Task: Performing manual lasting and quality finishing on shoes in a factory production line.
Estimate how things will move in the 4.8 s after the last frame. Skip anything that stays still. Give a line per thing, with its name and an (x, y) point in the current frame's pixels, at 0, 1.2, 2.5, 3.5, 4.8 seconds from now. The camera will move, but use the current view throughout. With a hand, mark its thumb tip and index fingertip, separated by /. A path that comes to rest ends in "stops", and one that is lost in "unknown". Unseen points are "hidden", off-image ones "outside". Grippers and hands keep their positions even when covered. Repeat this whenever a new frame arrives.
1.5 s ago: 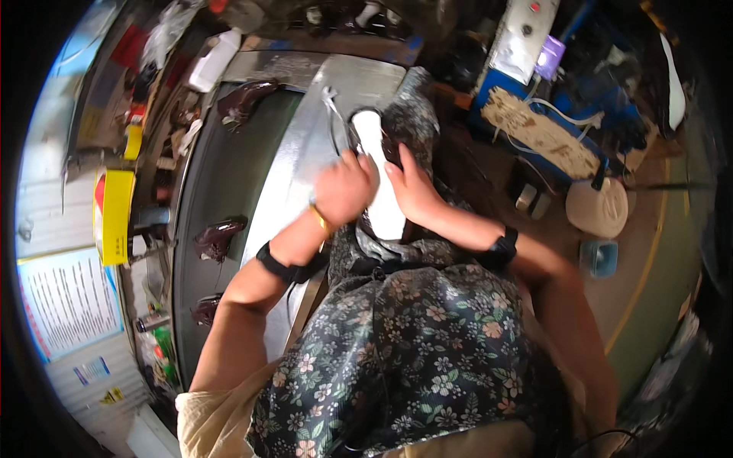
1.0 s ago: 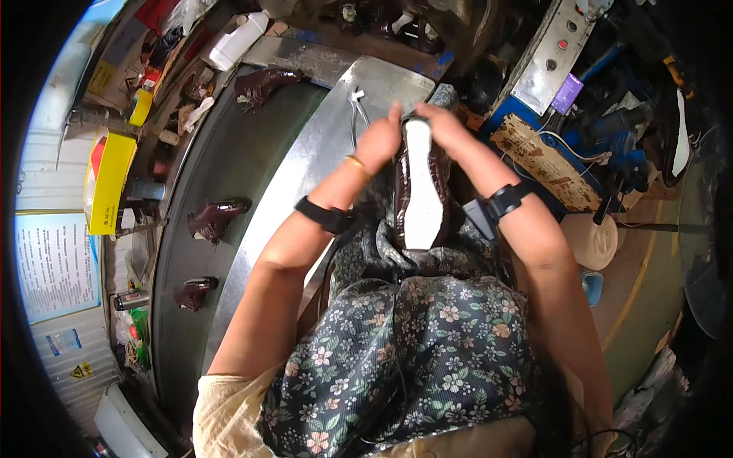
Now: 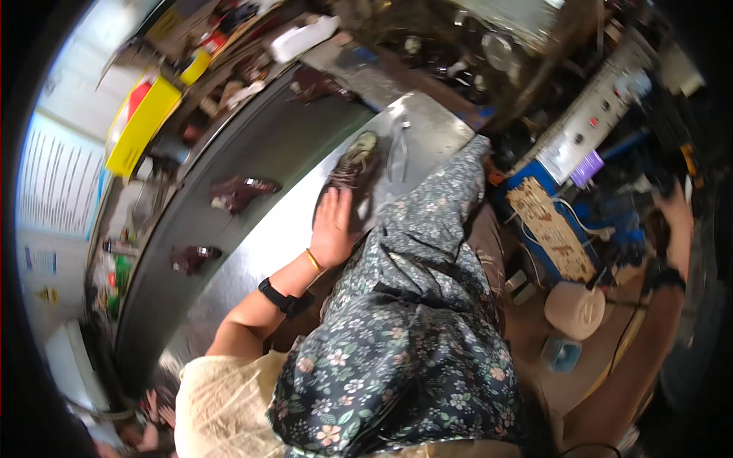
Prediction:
brown leather shoe with white insole: (350, 183) (345, 188) (474, 276) (467, 281) (471, 284)
brown leather shoe with white insole: (670, 212) (485, 236) (464, 103) stops
metal lasting pliers: (399, 147) (399, 147) (543, 274) (523, 288) (525, 283)
left hand: (352, 230)/(343, 188) (358, 204)/(330, 175) (486, 283)/(497, 267) (486, 284)/(487, 268) (486, 287)/(493, 268)
right hand: (656, 187)/(667, 167) (529, 251)/(537, 228) (542, 302)/(537, 295) (519, 300)/(516, 311) (529, 281)/(522, 291)

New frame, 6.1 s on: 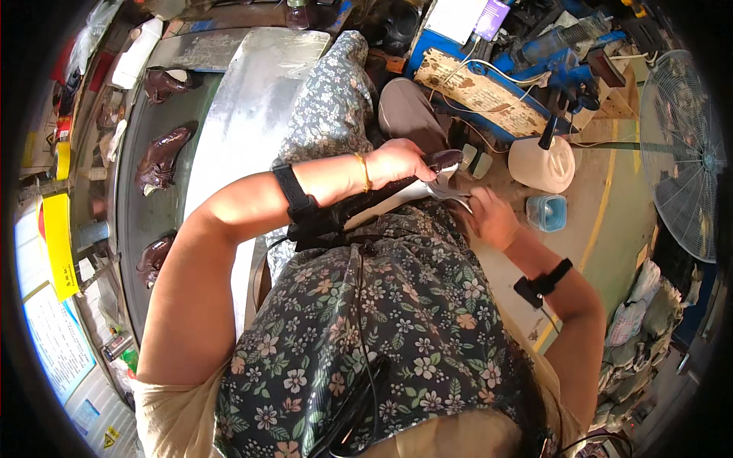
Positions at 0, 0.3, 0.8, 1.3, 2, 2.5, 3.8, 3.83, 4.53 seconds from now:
brown leather shoe with white insole: (395, 192) (393, 189) (387, 192) (384, 187) (372, 189) (336, 197) (648, 35) (645, 33) (618, 28)
metal lasting pliers: (451, 196) (462, 197) (449, 174) (430, 170) (369, 107) (252, 138) stops
left hand: (435, 181)/(432, 174) (422, 173)/(418, 159) (418, 179)/(423, 168) (394, 198)/(409, 162) (384, 199)/(398, 174) (329, 223)/(331, 169) (323, 180)/(323, 165) (324, 180)/(324, 166) (329, 181)/(331, 167)
right hand: (464, 214)/(471, 205) (466, 231)/(472, 228) (450, 187)/(454, 202) (433, 184)/(440, 195) (385, 135)/(399, 135) (338, 166)/(324, 151) (637, 56)/(658, 45) (636, 55)/(654, 42) (597, 43)/(620, 30)

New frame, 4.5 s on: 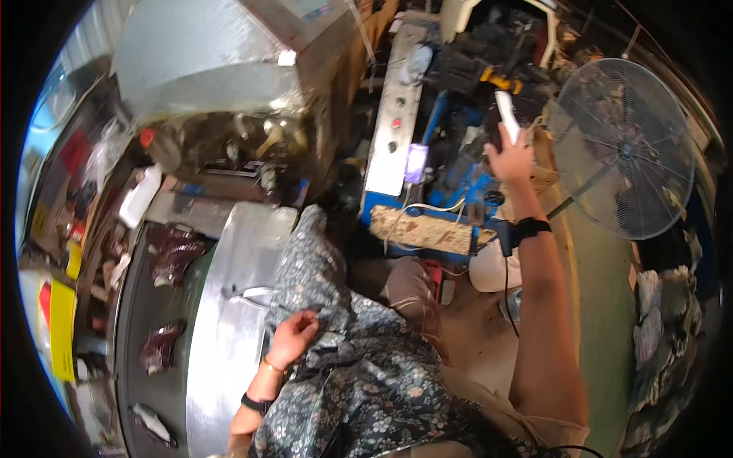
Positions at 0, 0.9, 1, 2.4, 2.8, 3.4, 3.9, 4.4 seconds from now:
brown leather shoe with white insole: (270, 183) (266, 176) (264, 184) (245, 160) hidden hidden hidden hidden
brown leather shoe with white insole: (174, 262) (174, 262) (174, 262) (163, 268) (244, 290) (324, 305) (316, 300) (324, 300)
left hand: (316, 324)/(316, 314) (256, 179)/(256, 184) (243, 180)/(250, 187) (184, 261)/(189, 270) (254, 345)/(253, 326) (305, 241)/(319, 237) (303, 266)/(295, 249) (314, 262)/(306, 246)
right hand: (492, 147)/(506, 122) (455, 144)/(452, 129) (415, 175)/(411, 158) (280, 249)/(276, 243) (267, 232)/(262, 215) (313, 253)/(312, 242) (343, 261)/(329, 278) (321, 277)/(328, 278)

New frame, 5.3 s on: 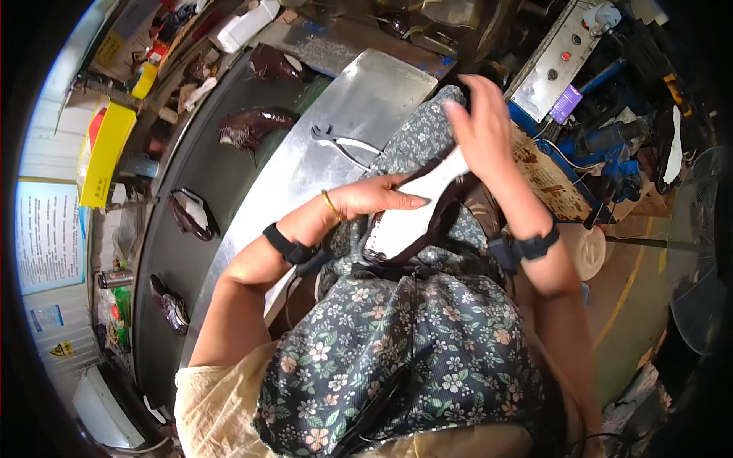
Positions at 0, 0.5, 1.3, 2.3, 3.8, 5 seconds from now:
brown leather shoe with white insole: (669, 149) (669, 149) (669, 149) (669, 149) (669, 149) (640, 115)
brown leather shoe with white insole: (418, 208) (417, 219) (448, 230) (457, 225) (362, 132) (338, 129)
metal lasting pliers: (342, 144) (360, 130) (472, 224) (473, 242) (453, 104) (368, 99)
left hand: (426, 203)/(423, 181) (422, 215)/(404, 209) (436, 218)/(415, 218) (461, 221)/(452, 212) (353, 192)/(346, 130) (460, 165)/(466, 141)
right hand: (440, 113)/(456, 91) (376, 152)/(380, 149) (491, 252)/(481, 260) (487, 269)/(492, 260) (455, 139)/(454, 144) (610, 158)/(651, 152)

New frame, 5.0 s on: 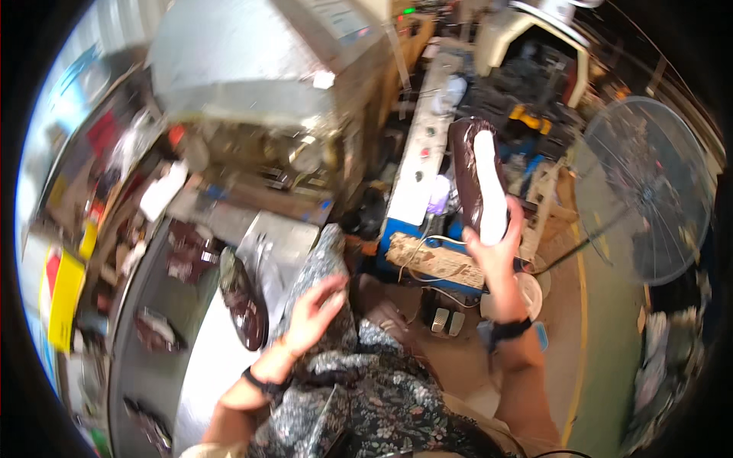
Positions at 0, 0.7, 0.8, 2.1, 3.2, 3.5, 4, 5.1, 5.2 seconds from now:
brown leather shoe with white insole: (479, 180) (300, 246) (290, 231) (245, 185) stops
brown leather shoe with white insole: (243, 300) (232, 295) (232, 295) (537, 166) (522, 148) (495, 173) stops
brown leather shoe with white insole: (190, 263) (190, 263) (190, 263) (190, 263) (184, 260) (186, 296) (303, 331) (318, 317) (320, 321)
left hand: (341, 301)/(341, 280) (240, 300)/(218, 290) (243, 298)/(219, 288) (283, 334)/(282, 324) (213, 251)/(184, 273) (196, 313)/(192, 300) (306, 300)/(288, 274) (321, 279)/(319, 258) (312, 279)/(311, 260)
right hand: (468, 232)/(505, 200) (341, 251)/(331, 240) (325, 235)/(319, 223) (540, 177)/(546, 150) (525, 150)/(529, 131) (465, 167)/(464, 148) (301, 274)/(302, 263) (338, 305)/(330, 290) (340, 303)/(326, 289)

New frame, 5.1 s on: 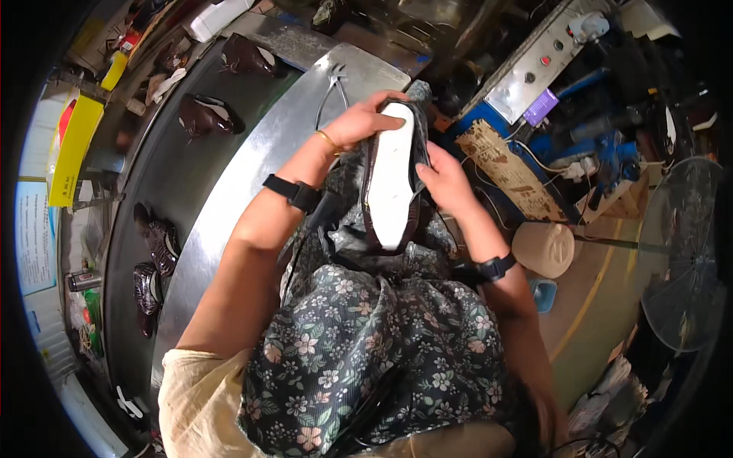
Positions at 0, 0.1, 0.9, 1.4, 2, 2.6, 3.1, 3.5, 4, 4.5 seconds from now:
brown leather shoe with white insole: (393, 175) (397, 183) (383, 173) (381, 210) (382, 219) (391, 223) (424, 224) (431, 221) (424, 221) (424, 206)
metal lasting pliers: (333, 94) (333, 94) (333, 94) (333, 94) (322, 92) (355, 100) (463, 224) (449, 229) (432, 208) (440, 209)
left hand: (406, 132)/(409, 109) (397, 129)/(401, 107) (372, 131)/(370, 139) (394, 224)/(391, 187) (411, 224)/(391, 206) (405, 217)/(382, 208) (404, 208)/(384, 198) (405, 227)/(394, 199) (413, 250)/(407, 210) (408, 239)/(399, 197)
right hand: (414, 169)/(410, 149) (419, 168)/(408, 147) (392, 155)/(404, 145) (390, 97)/(402, 85) (320, 107)/(332, 99) (354, 107)/(359, 109) (466, 240)/(471, 255) (462, 259)/(457, 260) (444, 222)/(442, 238) (454, 224)/(457, 240)

